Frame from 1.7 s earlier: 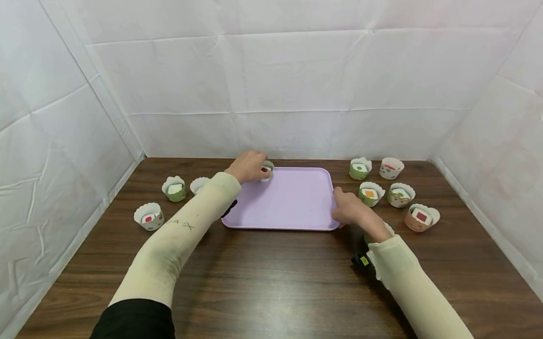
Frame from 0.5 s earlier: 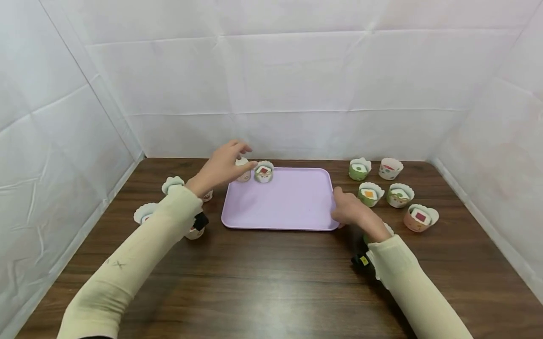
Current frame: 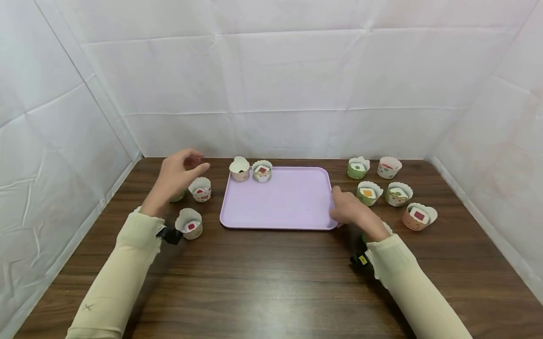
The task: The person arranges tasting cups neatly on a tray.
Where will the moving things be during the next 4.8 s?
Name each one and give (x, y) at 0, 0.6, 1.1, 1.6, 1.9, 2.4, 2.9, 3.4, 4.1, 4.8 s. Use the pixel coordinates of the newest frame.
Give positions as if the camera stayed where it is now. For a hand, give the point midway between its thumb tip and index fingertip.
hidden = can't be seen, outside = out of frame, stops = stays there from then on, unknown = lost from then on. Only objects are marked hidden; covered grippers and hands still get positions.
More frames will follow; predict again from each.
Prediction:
green paper cup with pale sample: (177, 196) (177, 196) (177, 196) (174, 189) (173, 189) (173, 189) (168, 184) (172, 174) (195, 167) (233, 168)
left hand: (211, 161) (184, 169) (186, 181) (184, 183) (183, 184) (181, 184) (178, 178) (182, 168) (205, 163) (240, 164)

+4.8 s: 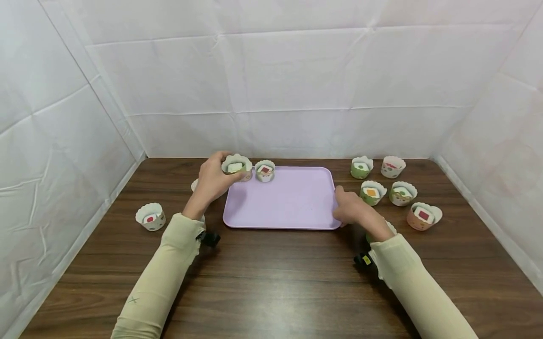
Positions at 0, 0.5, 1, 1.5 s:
green paper cup with pale sample: (237, 168) (263, 162) (280, 159) (288, 159)
left hand: (242, 164) (270, 159) (286, 158) (293, 159)

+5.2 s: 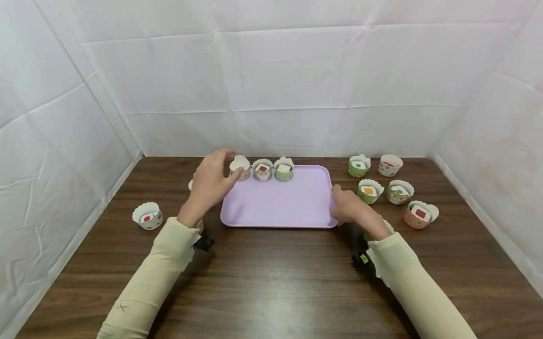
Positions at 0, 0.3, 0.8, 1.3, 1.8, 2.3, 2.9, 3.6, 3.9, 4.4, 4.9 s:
pink-patterned white paper cup with red sample: (192, 186) (192, 186) (192, 186) (192, 186) (200, 189) (200, 189) (199, 186) (206, 181) (213, 180) (229, 178) (253, 179)
left hand: (242, 161) (222, 157) (206, 167) (209, 175) (213, 181) (211, 182) (209, 180) (216, 176) (223, 175) (240, 175) (262, 176)

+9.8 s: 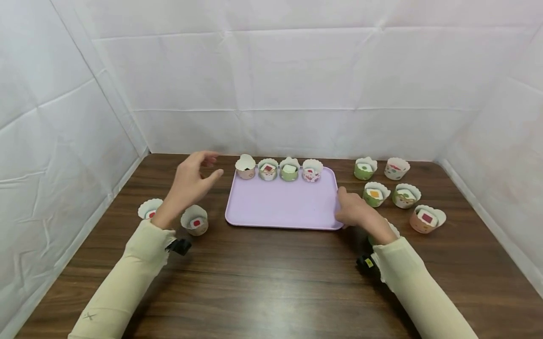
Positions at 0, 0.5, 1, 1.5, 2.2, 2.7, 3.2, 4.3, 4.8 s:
white scalloped paper cup with small prints and red sample: (151, 210) (151, 210) (151, 210) (151, 210) (153, 211) (158, 200) (169, 184) (211, 170) (236, 177)
left hand: (225, 164) (198, 176) (176, 189) (156, 196) (165, 208) (171, 195) (181, 179) (220, 166) (244, 173)

